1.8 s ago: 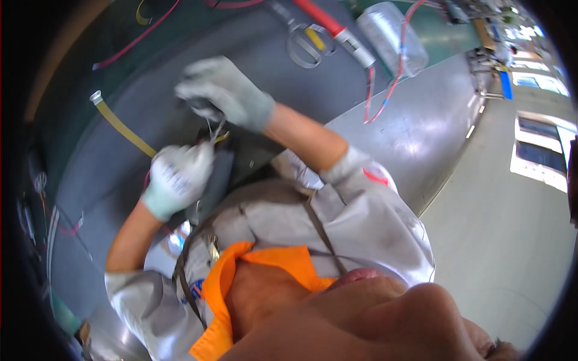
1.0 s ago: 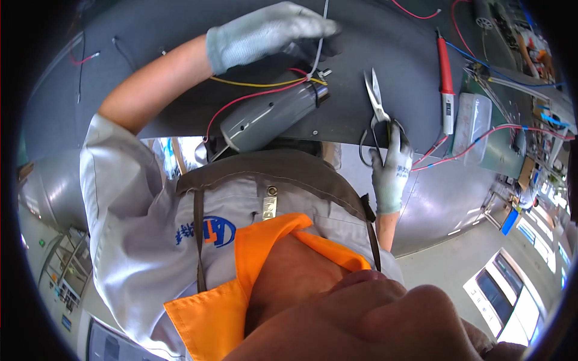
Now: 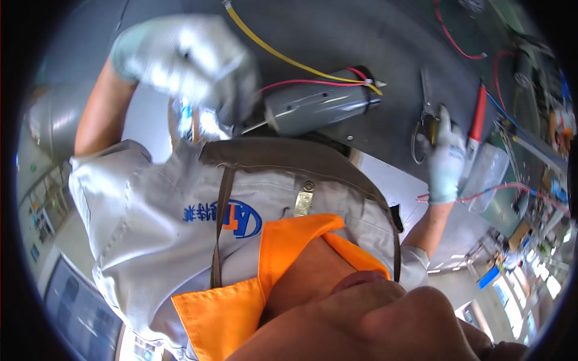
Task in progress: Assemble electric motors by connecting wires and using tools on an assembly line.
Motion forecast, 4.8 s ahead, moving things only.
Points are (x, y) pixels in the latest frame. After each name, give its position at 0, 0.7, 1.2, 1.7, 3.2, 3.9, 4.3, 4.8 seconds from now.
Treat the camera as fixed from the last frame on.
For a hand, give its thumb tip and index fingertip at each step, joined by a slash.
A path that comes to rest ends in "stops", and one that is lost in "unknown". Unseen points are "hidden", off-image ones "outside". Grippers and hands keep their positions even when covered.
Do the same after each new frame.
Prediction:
scissors with yellow grip: (427, 116) (440, 117) stops
red test probe: (476, 128) (476, 128) (476, 128) (476, 128) (476, 128) (476, 128) (476, 128) (467, 98)
blue test lead with clips: (506, 113) (506, 113) (506, 113) (500, 125) (498, 133) (486, 129) (487, 116) (488, 98)
gray motor with wires: (321, 104) outside hidden hidden hidden hidden hidden hidden
left hand: (215, 105)/(229, 107) outside (262, 19)/(277, 14) (345, 22)/(360, 25) (365, 12)/(377, 22) (359, 12)/(380, 23) outside/(361, 9) outside
right hand: (424, 132)/(439, 112) outside (496, 128)/(496, 120) (375, 86)/(365, 78) (396, 62)/(389, 20) (386, 57)/(390, 19) (376, 67)/(396, 28) (464, 130)/(476, 120)

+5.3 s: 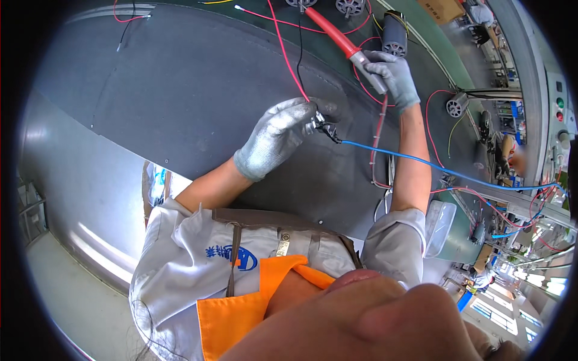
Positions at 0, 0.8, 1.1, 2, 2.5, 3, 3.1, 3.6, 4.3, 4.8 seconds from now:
red test probe: (348, 48) (429, 190) stops
blue test lead with clips: (438, 168) (441, 183) (467, 184) stops
gray motor with wires: (350, 6) (350, 6) (350, 6) (320, 17) (305, 147) (297, 146) (295, 145) (286, 141) (281, 160) (284, 190)
left hand: (305, 106)/(329, 106) (312, 106)/(321, 106) (157, 42)/(144, 36) (292, 50)/(301, 29) (260, 189)/(253, 177) (286, 134)/(291, 101) (270, 133)/(267, 102) (312, 99)/(279, 115) (295, 125)/(286, 121) (312, 159)/(284, 159)
right hand: (366, 67)/(365, 55) (357, 182)/(355, 155) (383, 144)/(378, 130) (332, 42)/(349, 18) (290, 202)/(305, 159) (325, 118)/(329, 94) (347, 103)/(349, 91) (163, 214)/(158, 202) (437, 205)/(438, 204) (462, 218)/(465, 216)

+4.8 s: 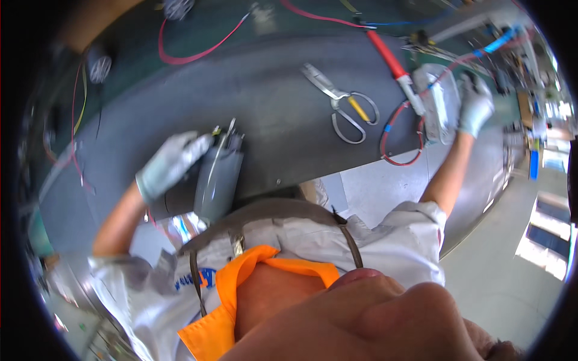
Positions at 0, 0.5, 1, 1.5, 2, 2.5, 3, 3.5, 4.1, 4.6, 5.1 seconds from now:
scissors with yellow grip: (338, 97) (338, 97) (338, 97) (338, 97) (338, 97) (338, 97) (338, 97) (338, 97) (338, 97) (359, 150) (297, 152)
gray motor with wires: (219, 179) (212, 187) (217, 187) (223, 186) (226, 188) (232, 189) (237, 183) (239, 188) (234, 184) stops
white zip tie: hidden (207, 159) (209, 123) (226, 123) (242, 128) (256, 123) (266, 115) (262, 138) (256, 106) (254, 110) (246, 114)
left hand: (210, 139)/(202, 154) (195, 145)/(186, 173) (209, 133)/(214, 136) (218, 138)/(224, 133) (226, 140)/(230, 130) (239, 136)/(243, 121) (234, 142)/(231, 125) (243, 154)/(249, 139) (237, 155)/(238, 128) (246, 101)/(262, 97) (222, 112)/(230, 85)
right hand: (464, 78)/(467, 74) (229, 161)/(222, 149) (228, 144)/(221, 132) (234, 138)/(226, 124) (241, 131)/(236, 104) (246, 135)/(238, 116) (279, 97)/(282, 97) (278, 122)/(263, 126) (334, 93)/(339, 78) (361, 172)/(367, 139) (301, 176)/(302, 137)

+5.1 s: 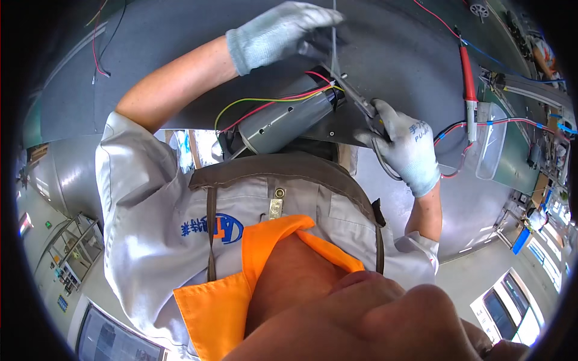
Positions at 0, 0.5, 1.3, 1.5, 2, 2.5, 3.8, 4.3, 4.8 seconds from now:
scissors with yellow grip: (368, 113) (415, 98) stops
red test probe: (470, 90) (470, 90) (470, 90) (470, 90) (470, 90) (470, 90) outside (441, 53) (454, 82)
blue test lead with clips: (510, 70) (510, 70) (529, 83) (507, 59) (497, 113) (493, 124) (500, 57) (520, 70) (513, 115)
gray motor with wires: (289, 116) (294, 107) outside stops
white zip tie: (334, 52) (337, 85) hidden hidden hidden hidden hidden hidden hidden
left hand: (316, 36)/(332, 17) (253, 147)/(278, 86) (285, 39)/(298, 40) (301, 39)/(314, 46) (329, 3)/(340, 12) (342, 11)/(352, 22) (290, 9)/(316, 11) (301, 16)/(318, 19) outside/(277, 10)
right hand: (360, 138)/(377, 101) (326, 108)/(323, 118) (509, 74)/(511, 69) (410, 50)/(406, 50) (368, 58)/(356, 18) (363, 56)/(362, 13) outside (448, 85)/(457, 66) (360, 57)/(352, 25)

